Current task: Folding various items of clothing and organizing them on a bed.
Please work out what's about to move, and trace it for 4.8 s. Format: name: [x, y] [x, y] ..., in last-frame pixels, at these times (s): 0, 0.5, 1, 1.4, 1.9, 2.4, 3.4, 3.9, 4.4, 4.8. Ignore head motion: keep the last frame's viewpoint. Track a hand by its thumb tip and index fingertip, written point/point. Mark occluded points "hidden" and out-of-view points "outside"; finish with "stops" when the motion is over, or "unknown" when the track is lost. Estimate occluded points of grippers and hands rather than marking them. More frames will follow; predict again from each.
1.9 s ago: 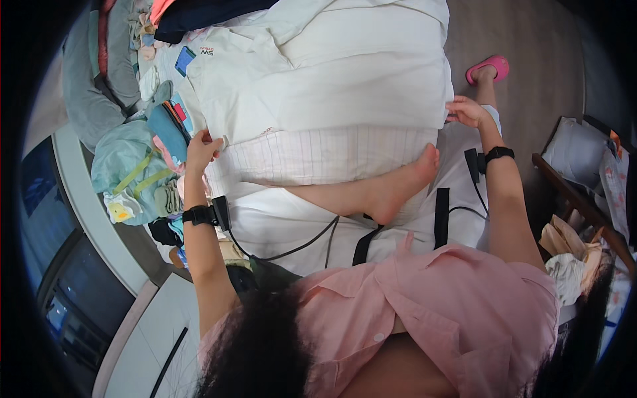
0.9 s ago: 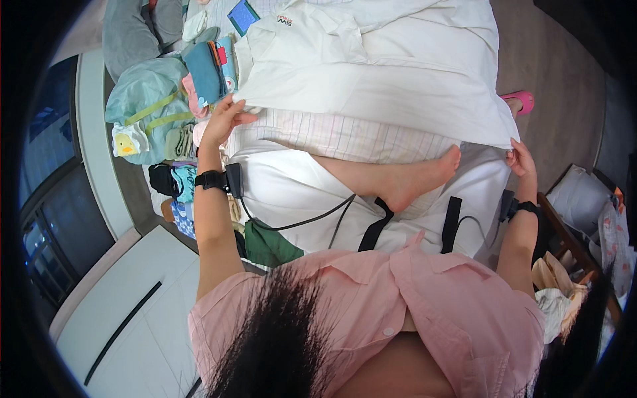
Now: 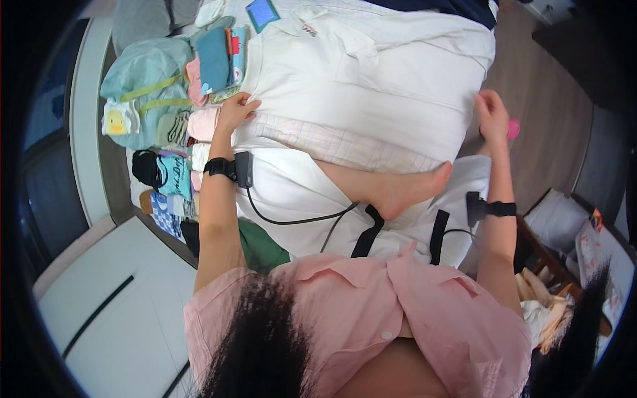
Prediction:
white T-shirt with logo: [363, 80] [346, 86] [343, 85] [340, 81] [344, 78] [355, 84] [353, 73] [348, 74] [354, 80] [357, 88]
left hand: [256, 103]/[251, 103] [263, 103]/[258, 104] [260, 100]/[257, 102] [252, 98]/[250, 95] [253, 97]/[254, 95] [268, 95]/[270, 85] [336, 123]/[360, 110] [333, 126]/[364, 112] [333, 128]/[362, 119] [305, 88]/[317, 80]
right hand: [473, 99]/[476, 98] [416, 34]/[419, 16] [345, 15]/[349, 11] [334, 24]/[336, 19] [355, 18]/[347, 13] [355, 28]/[355, 23] [391, 58]/[396, 61] [385, 98]/[388, 89] [399, 45]/[409, 38] [384, 123]/[395, 129]

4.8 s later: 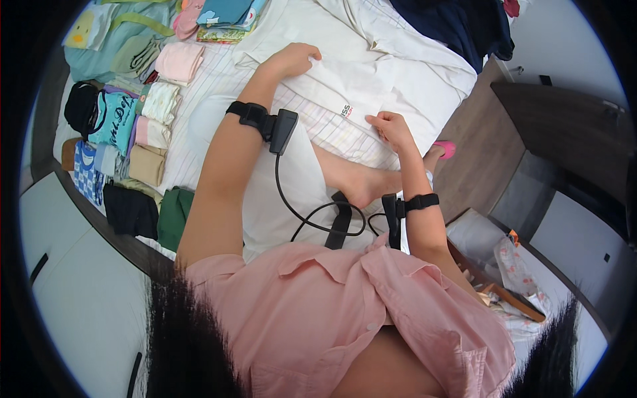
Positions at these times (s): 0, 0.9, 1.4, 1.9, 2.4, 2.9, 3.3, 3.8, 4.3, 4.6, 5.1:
white T-shirt with logo: [358, 80] [374, 73] [390, 74] [398, 76] [402, 78] [377, 84] [361, 79] [345, 74] [357, 67] [352, 72] [349, 76]
left hand: [307, 60]/[321, 58] [340, 76]/[350, 73] [383, 2]/[386, 1] outside outside [311, 70]/[324, 65] [326, 34]/[321, 25] [309, 3]/[322, 16] outside outside outside/[301, 8]
right hand: [369, 119]/[377, 127] [428, 104]/[435, 92] [473, 89]/[474, 80] [481, 104]/[481, 103] [483, 112]/[486, 112] [440, 169]/[444, 163] [347, 69]/[359, 48] [336, 48]/[339, 41] [314, 114]/[312, 101] [308, 119]/[306, 115] [411, 73]/[412, 76]

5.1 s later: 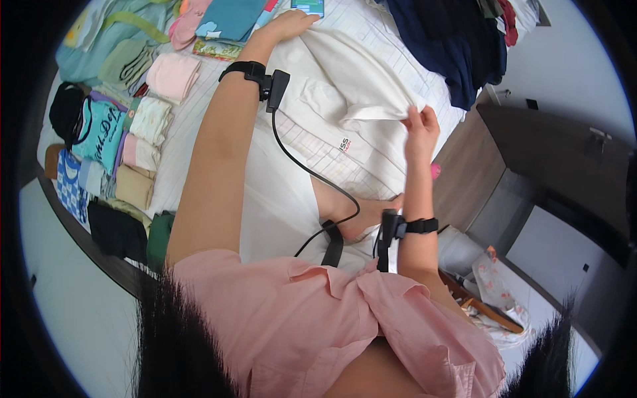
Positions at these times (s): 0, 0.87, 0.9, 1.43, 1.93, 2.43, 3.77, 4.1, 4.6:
white T-shirt with logo: [348, 104] [357, 107] [358, 107] [355, 106] [357, 107] [353, 106] [359, 121] [352, 114] [356, 114]
left hand: [314, 16]/[305, 23] [316, 27]/[315, 24] [319, 27]/[316, 24] [319, 29]/[313, 23] [326, 26]/[324, 21] [322, 107]/[323, 104] [379, 153]/[392, 140] [396, 158]/[413, 141] [395, 168]/[410, 148]
right hand: [412, 108]/[413, 111] [403, 110]/[409, 112] [408, 99]/[414, 102] [391, 120]/[396, 125] [375, 139]/[385, 135] [364, 137]/[366, 134] [402, 165]/[385, 161] [405, 155]/[385, 150] [419, 143]/[407, 142]

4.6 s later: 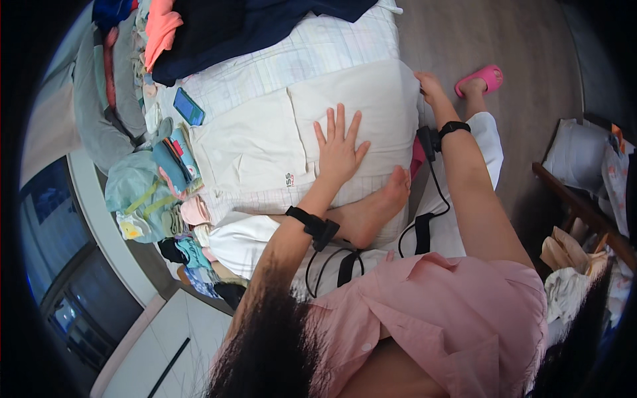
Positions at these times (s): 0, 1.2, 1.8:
white T-shirt with logo: [304, 127] [247, 185] [281, 141]
left hand: [368, 143]/[358, 113] [187, 151]/[223, 130] [228, 144]/[225, 130]
right hand: [412, 69]/[407, 75] [230, 179]/[234, 132] [336, 82]/[328, 73]

